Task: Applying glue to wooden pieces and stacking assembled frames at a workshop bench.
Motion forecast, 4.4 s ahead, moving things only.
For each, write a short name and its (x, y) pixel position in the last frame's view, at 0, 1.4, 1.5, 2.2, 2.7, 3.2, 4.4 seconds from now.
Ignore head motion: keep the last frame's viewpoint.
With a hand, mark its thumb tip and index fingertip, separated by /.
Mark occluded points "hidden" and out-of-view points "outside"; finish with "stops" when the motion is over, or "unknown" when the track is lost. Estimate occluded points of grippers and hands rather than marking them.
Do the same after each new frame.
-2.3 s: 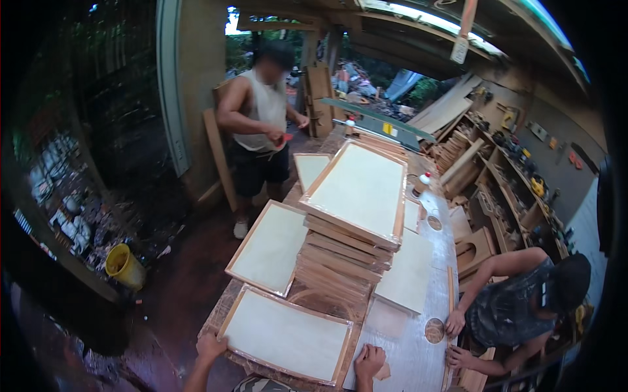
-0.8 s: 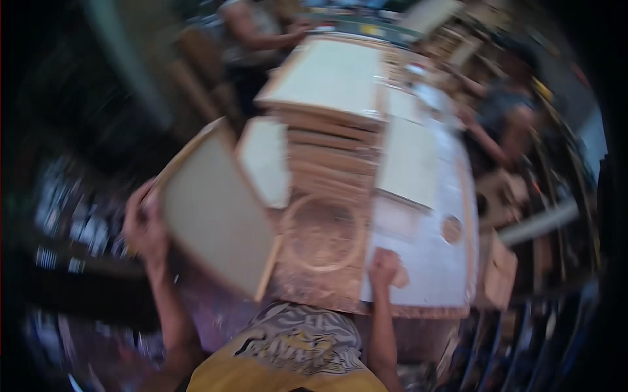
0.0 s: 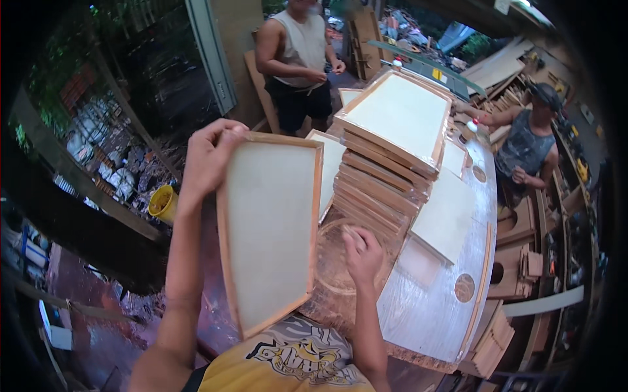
wood-framed pale panel: (270, 225) (309, 248) (304, 251) (304, 239) (317, 244) (309, 247) (275, 230)
brownish rag: (355, 240) (361, 189) (356, 182) (370, 209) (367, 193) (363, 189) (360, 192)
left hand: (239, 128)/(243, 131) (306, 193)/(309, 187) (295, 195)/(300, 190) (307, 181)/(302, 167) (324, 203)/(325, 177) (318, 193)/(317, 169) (263, 160)/(262, 145)
right hand: (348, 233)/(352, 228) (354, 183)/(361, 170) (350, 179)/(354, 167) (367, 198)/(372, 196) (364, 184)/(378, 181) (361, 179)/(367, 173) (353, 185)/(357, 181)

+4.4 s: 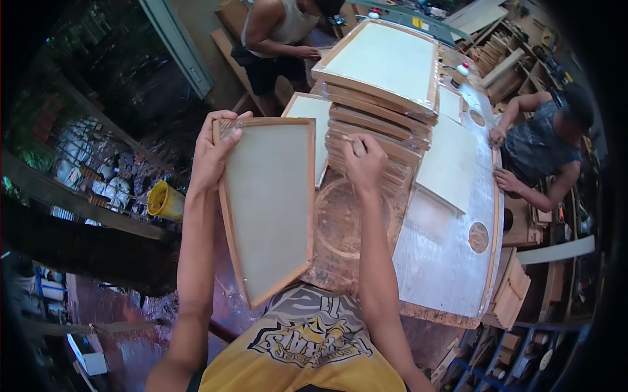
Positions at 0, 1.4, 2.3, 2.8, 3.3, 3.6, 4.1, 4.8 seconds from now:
wood-framed pale panel: (268, 201) (308, 217) (284, 222) (281, 194) (280, 210) (291, 207) (275, 186) (225, 200)
brownish rag: (355, 145) (337, 142) (280, 155) (298, 248) (308, 294) (322, 269) (364, 264) (369, 275)
left hand: (240, 129)/(237, 114) (311, 136)/(300, 126) (238, 105)/(262, 109) (293, 107)/(286, 101) (271, 105)/(265, 95) (283, 104)/(276, 94) (210, 117)/(211, 102) (200, 110)/(212, 104)
right hand: (346, 138)/(350, 134) (332, 129)/(334, 128) (266, 141)/(269, 132) (277, 203)/(270, 186) (281, 302)/(266, 300) (319, 265)/(312, 260) (372, 256)/(368, 250) (378, 254)/(373, 248)

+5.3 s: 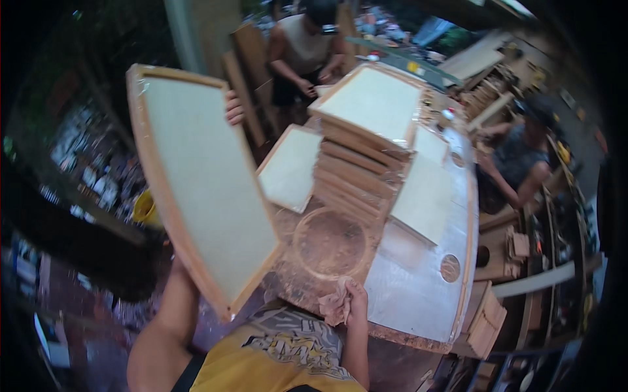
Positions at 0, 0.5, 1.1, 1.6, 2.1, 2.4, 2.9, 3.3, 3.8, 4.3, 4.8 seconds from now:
wood-framed pale panel: (201, 181) (282, 115) (356, 110) (391, 85) (382, 102) (385, 97) (387, 100) (391, 96) (387, 99) (404, 108) (395, 106)
brownish rag: (336, 304) (394, 298) (395, 311) stops
stack of wood-framed panels: (361, 157) (361, 157) (361, 157) (361, 157) (361, 157) (361, 157) (361, 157) (361, 157) (369, 155) (383, 164) (374, 158)
left hand: (214, 98)/(235, 95) (251, 28)/(264, 42) (335, 21)/(332, 36) (321, 58)/(332, 71) (330, 85)/(343, 89) (343, 86)/(347, 80) (337, 99)/(344, 91) (344, 97)/(353, 88) (344, 93)/(351, 93) (329, 100)/(343, 106) (336, 86)/(356, 98)
right hand: (350, 280)/(348, 279) (392, 294)/(404, 291) (396, 161)/(418, 143) (424, 116)/(422, 108) (419, 131)/(420, 132) (423, 132)/(420, 126) (419, 129)/(416, 124) (427, 124)/(424, 112) (430, 116)/(422, 117) (442, 143)/(423, 139) (454, 145)/(434, 135)

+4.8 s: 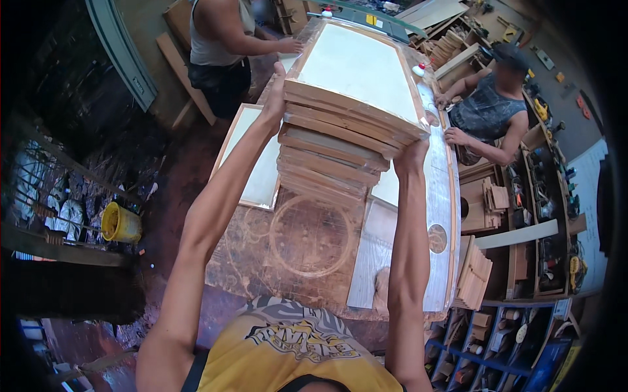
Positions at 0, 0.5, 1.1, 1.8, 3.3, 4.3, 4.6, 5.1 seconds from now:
wood-framed pale panel: (358, 73) (341, 81) (344, 75) (338, 92) (348, 96) (322, 85) (328, 89) (341, 96)
stack of wood-framed panels: (339, 142) (330, 151) (333, 146) (322, 166) (322, 164) (337, 149) (334, 150) (332, 157)
left hand: (278, 60)/(305, 68) (277, 66)/(292, 71) (280, 43)/(306, 51) (278, 75)/(293, 83) (257, 102)/(269, 105) (264, 167)/(258, 147) (265, 161)/(259, 150) (272, 166)/(258, 143)
right hand: (434, 117)/(407, 102) (431, 117)/(398, 107) (413, 99)/(381, 94) (426, 105)/(396, 98) (415, 131)/(390, 122) (347, 195)/(372, 177) (342, 192)/(362, 179) (410, 164)/(389, 147)

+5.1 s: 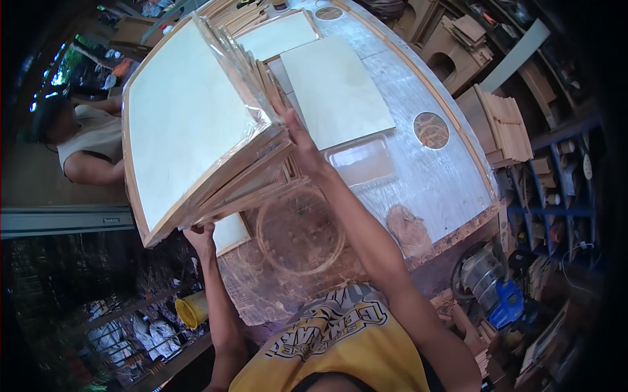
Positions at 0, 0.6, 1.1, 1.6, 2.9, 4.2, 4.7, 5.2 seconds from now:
wood-framed pale panel: (186, 120) (158, 135) (145, 153) (167, 139) (170, 130) (161, 127) (169, 131) (163, 129)
stack of wood-framed panels: (250, 157) (231, 194) (232, 202) (242, 199) (251, 142) (244, 153) (256, 158) (246, 140)
left hand: (207, 221)/(190, 205) (220, 208)/(205, 200) (221, 208)/(206, 203) (232, 210)/(212, 197) (215, 208)/(214, 215) (225, 203)/(214, 195) (224, 203)/(219, 199) (228, 226)/(212, 217)
right hand: (298, 109)/(279, 101) (304, 132)/(283, 123) (290, 176)/(277, 153) (278, 196)/(284, 146) (278, 181)/(283, 151) (275, 180)/(286, 143) (281, 180)/(291, 148) (324, 210)/(327, 193)

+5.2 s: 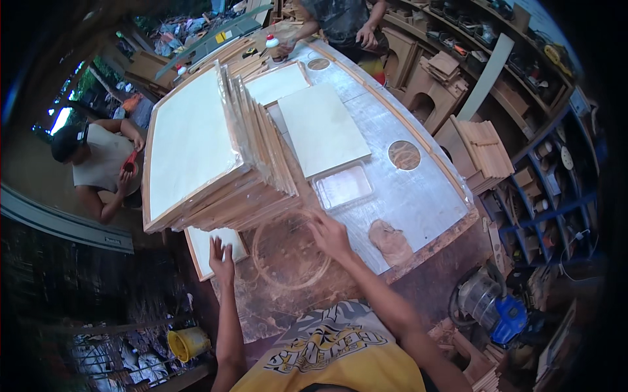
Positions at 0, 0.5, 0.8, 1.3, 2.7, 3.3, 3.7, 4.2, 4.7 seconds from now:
brownish rag: (391, 243) (391, 243) (391, 243) (391, 243) (386, 231) (390, 231) (388, 234) (399, 253) (395, 251)
left hand: (228, 243)/(214, 235) (305, 303)/(301, 292) (297, 323)/(289, 311) (306, 341)/(296, 329) (232, 278)/(209, 277) (218, 270)/(208, 267) (215, 275)/(200, 281) (215, 269)/(205, 269) (208, 266)/(199, 268)
right hand: (314, 224)/(316, 210) (394, 242)/(394, 236) (355, 259)/(356, 255) (355, 264)/(352, 266) (386, 235)/(389, 224) (383, 231)/(395, 220) (382, 228)/(392, 222) (381, 225)/(385, 220) (376, 227)/(381, 223)

